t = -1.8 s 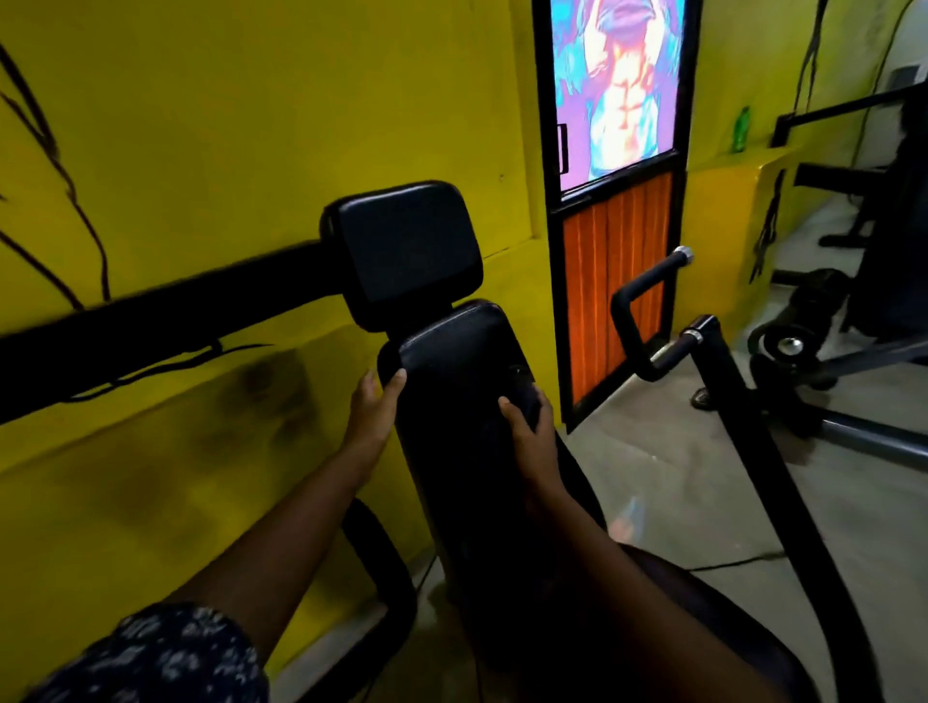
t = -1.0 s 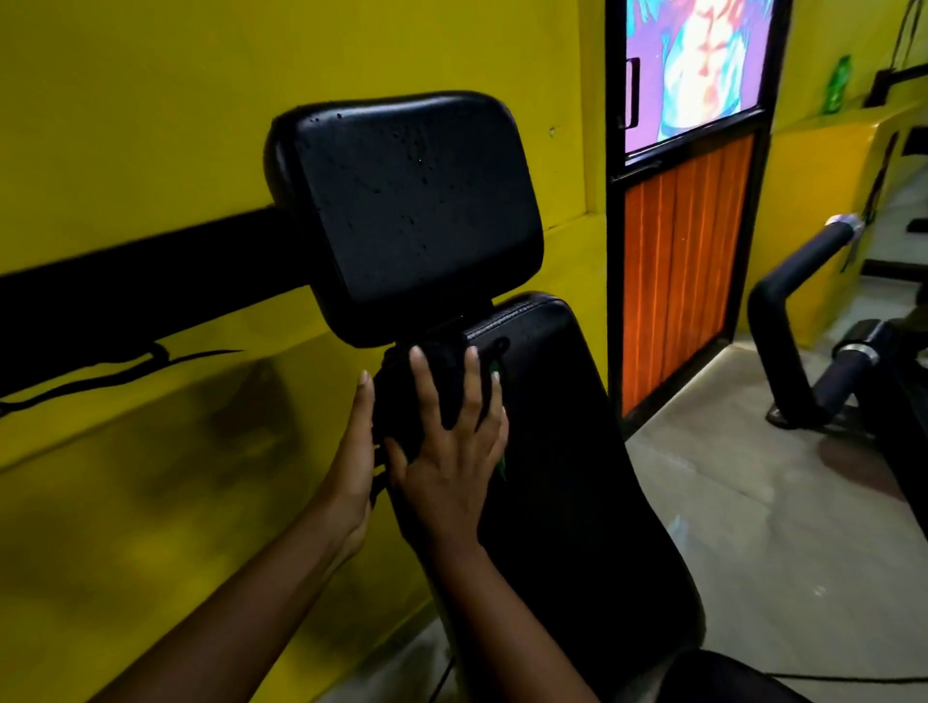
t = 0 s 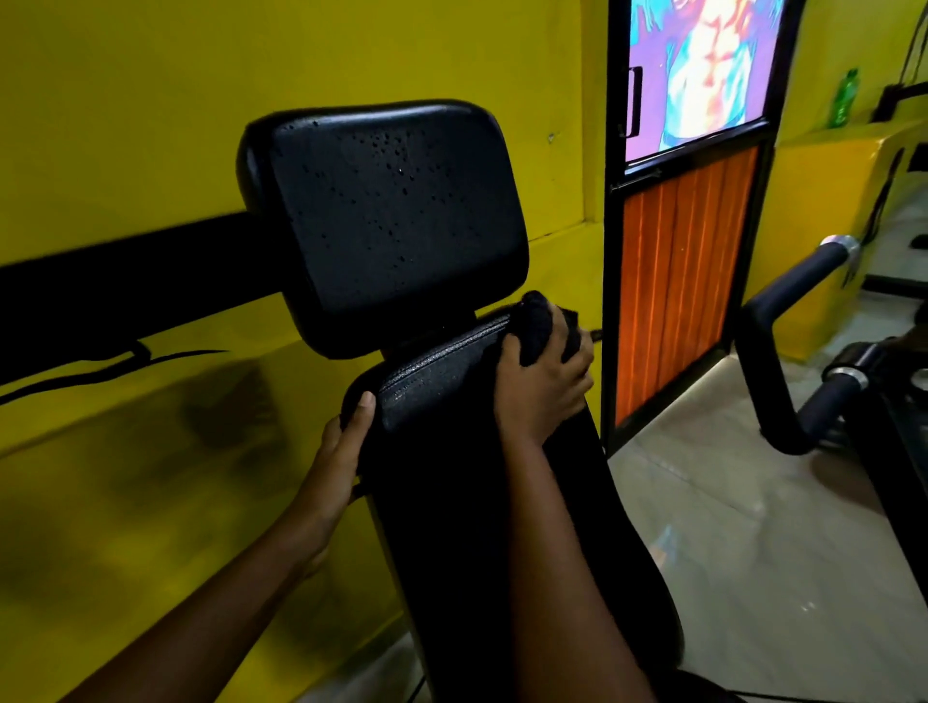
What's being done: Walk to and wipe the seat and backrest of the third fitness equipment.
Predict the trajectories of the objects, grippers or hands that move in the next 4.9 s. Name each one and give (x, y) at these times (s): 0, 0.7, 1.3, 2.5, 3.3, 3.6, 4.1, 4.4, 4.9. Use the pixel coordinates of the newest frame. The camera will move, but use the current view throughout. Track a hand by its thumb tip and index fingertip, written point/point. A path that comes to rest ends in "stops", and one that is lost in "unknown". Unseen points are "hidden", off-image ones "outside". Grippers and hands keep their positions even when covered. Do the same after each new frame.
dark wiping cloth: (541, 330) (458, 379) (447, 461) (610, 500) (594, 620) (569, 500) (598, 602) (544, 668) (576, 582)
left hand: (370, 391)/(368, 390) (385, 410)/(366, 391) (413, 423)/(365, 400) (428, 469)/(377, 450) (468, 573)/(409, 566) (465, 578)/(408, 569) (467, 581)/(408, 568) (491, 646)/(431, 617) (490, 641)/(426, 624)
right hand: (506, 331)/(553, 306) (429, 379)/(473, 333) (428, 452)/(488, 427) (582, 485)/(623, 489) (566, 582)/(609, 576) (546, 501)/(582, 459) (569, 585)/(619, 584) (518, 679)/(556, 636) (563, 587)/(603, 550)

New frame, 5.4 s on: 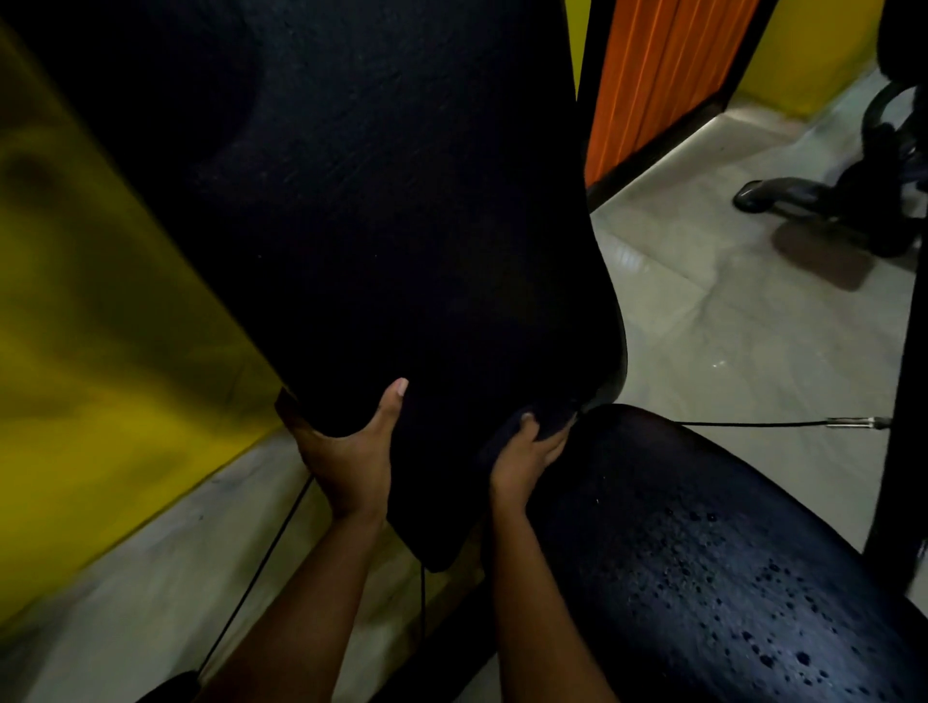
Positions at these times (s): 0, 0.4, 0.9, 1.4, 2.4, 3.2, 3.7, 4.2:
dark wiping cloth: (525, 432) (551, 410) (461, 481) (591, 396) outside (599, 239) (594, 276) (610, 316)
left hand: (407, 377)/(317, 366) (402, 377)/(307, 375) (398, 377)/(311, 378) (381, 415)/(337, 380) (399, 48)/outside (539, 218)/(567, 139) (586, 288)/(598, 231) (573, 321)/(597, 264)
right hand: (528, 412)/(570, 415) (550, 396)/(595, 385) (444, 495)/(482, 446) (570, 420)/(590, 339) outside (598, 218)/(583, 205) (589, 259)/(577, 245) (600, 297)/(588, 285)

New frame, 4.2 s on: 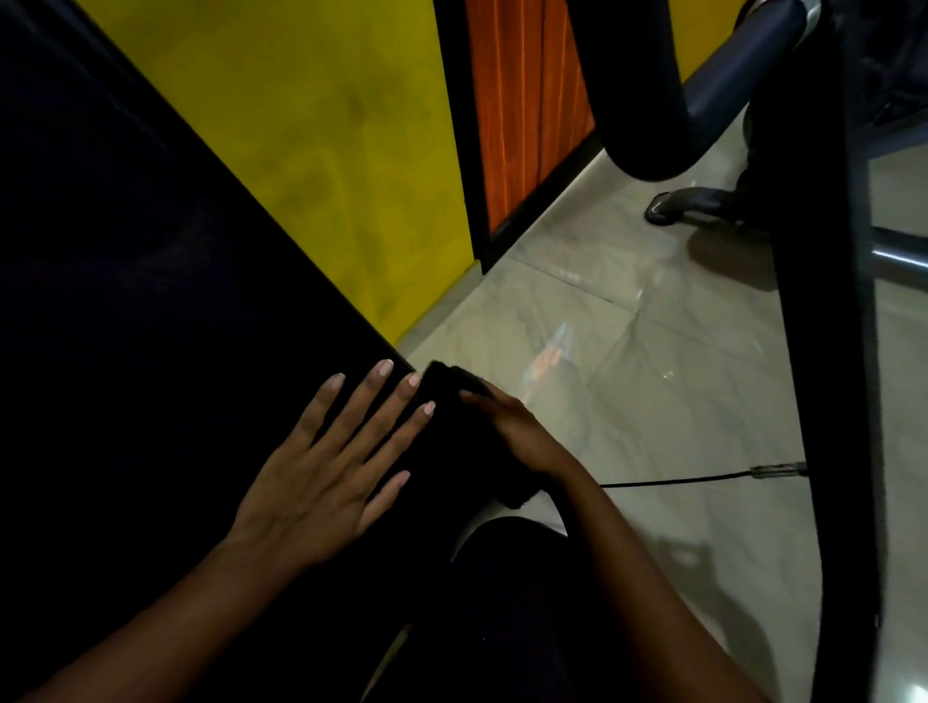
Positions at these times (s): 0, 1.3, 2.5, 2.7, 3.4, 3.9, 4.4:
dark wiping cloth: (471, 420) outside outside outside outside outside outside
left hand: (400, 461)/(416, 388) outside/(325, 565) unknown
right hand: (455, 401)/(443, 386) outside/(247, 597) outside outside outside (100, 679)/(109, 585) (104, 688)/(109, 597)

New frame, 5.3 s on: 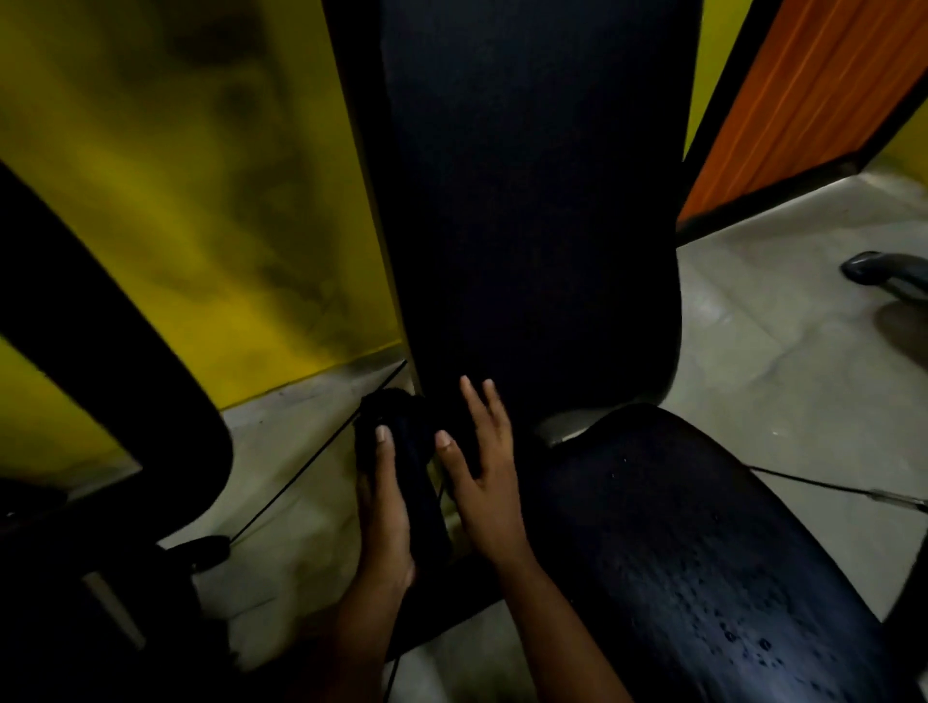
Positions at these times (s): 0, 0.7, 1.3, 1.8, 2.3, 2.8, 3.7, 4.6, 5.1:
dark wiping cloth: (402, 464) (493, 313) (559, 303) (617, 364) (489, 267) (509, 93) outside hidden outside
left hand: (387, 419)/(407, 412) (459, 286)/(420, 276) (458, 298)/(412, 278) (456, 299)/(404, 281) (408, 198)/(380, 209) (380, 16)/(365, 70) outside unknown
right hand: (429, 441)/(450, 381) (456, 312)/(511, 280) (530, 297)/(596, 273) (625, 341)/(669, 351) (456, 311)/(480, 218) (463, 150)/(524, 30) outside unknown

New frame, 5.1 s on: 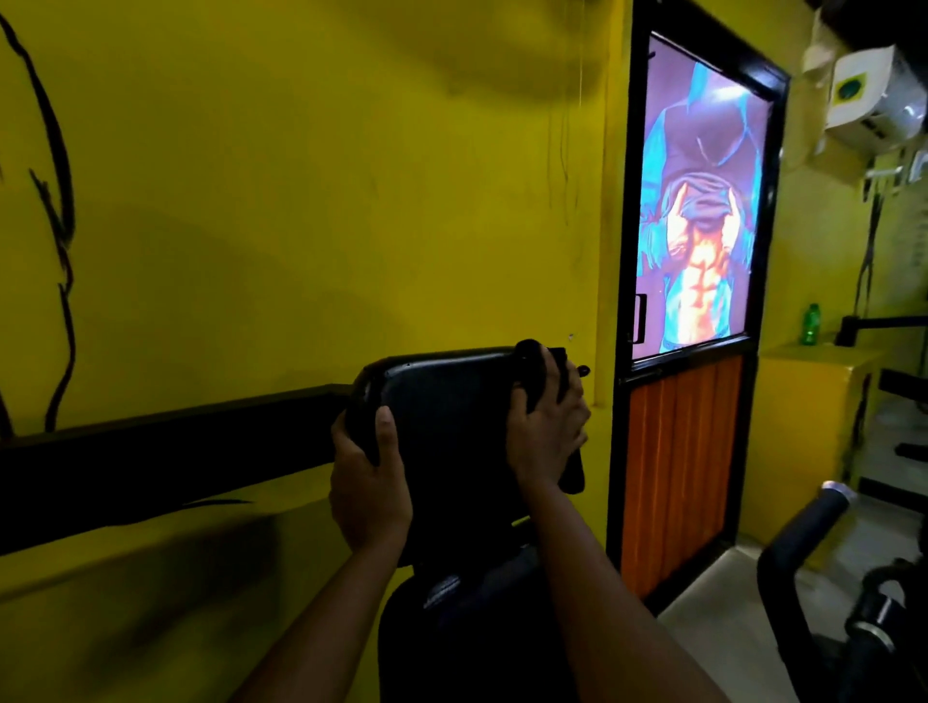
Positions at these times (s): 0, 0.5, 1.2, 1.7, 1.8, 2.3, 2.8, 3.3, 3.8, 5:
dark wiping cloth: (542, 377) (435, 338) (526, 337) (573, 432) (564, 384) (551, 484) (420, 431) (381, 518) (493, 375) (475, 502)
left hand: (381, 411)/(340, 405) (367, 416)/(345, 411) (396, 420)/(343, 408) (392, 414)/(342, 411) (392, 415)/(342, 409) (386, 418)/(346, 412) (328, 417)/(338, 409) (292, 444)/(321, 438) (385, 421)/(359, 418) (366, 484)/(369, 480)
right hand: (520, 385)/(551, 352) (406, 347)/(418, 320) (517, 333)/(521, 321) (551, 414)/(566, 397) (547, 384)/(566, 363) (516, 487)/(562, 459) (373, 450)/(389, 379) (342, 550)/(338, 492) (462, 385)/(484, 343) (431, 518)/(467, 450)

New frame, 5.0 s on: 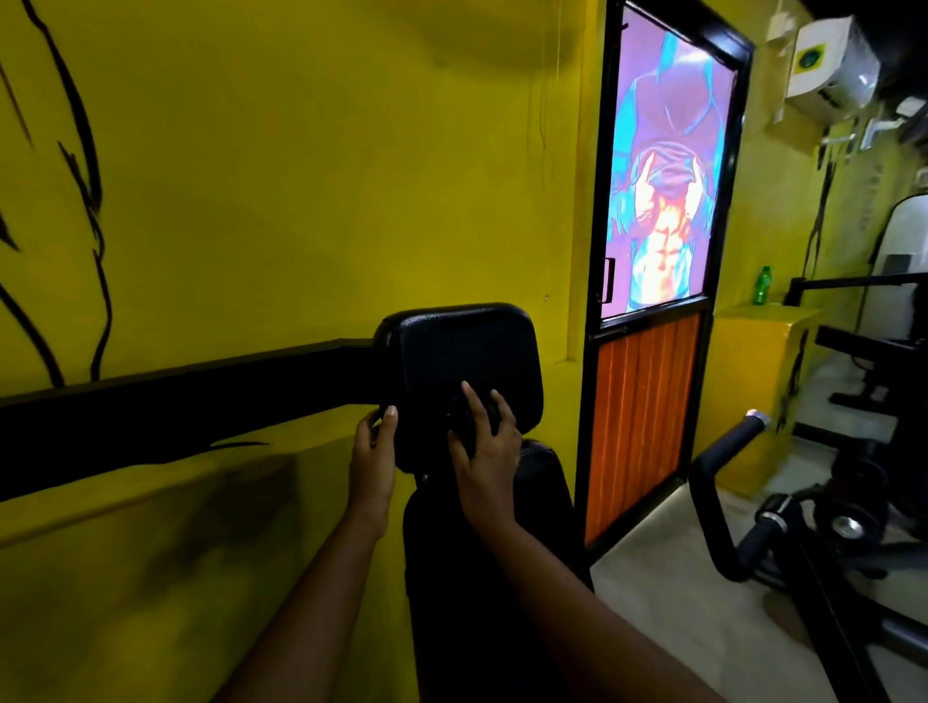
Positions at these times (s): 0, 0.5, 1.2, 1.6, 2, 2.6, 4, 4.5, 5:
dark wiping cloth: (478, 416) (583, 632) outside outside outside outside outside outside outside
left hand: (392, 408)/(390, 408) (474, 648)/(460, 631) outside outside outside outside outside outside outside
right hand: (447, 427)/(470, 379) (571, 665)/(574, 586) outside outside outside outside outside outside outside

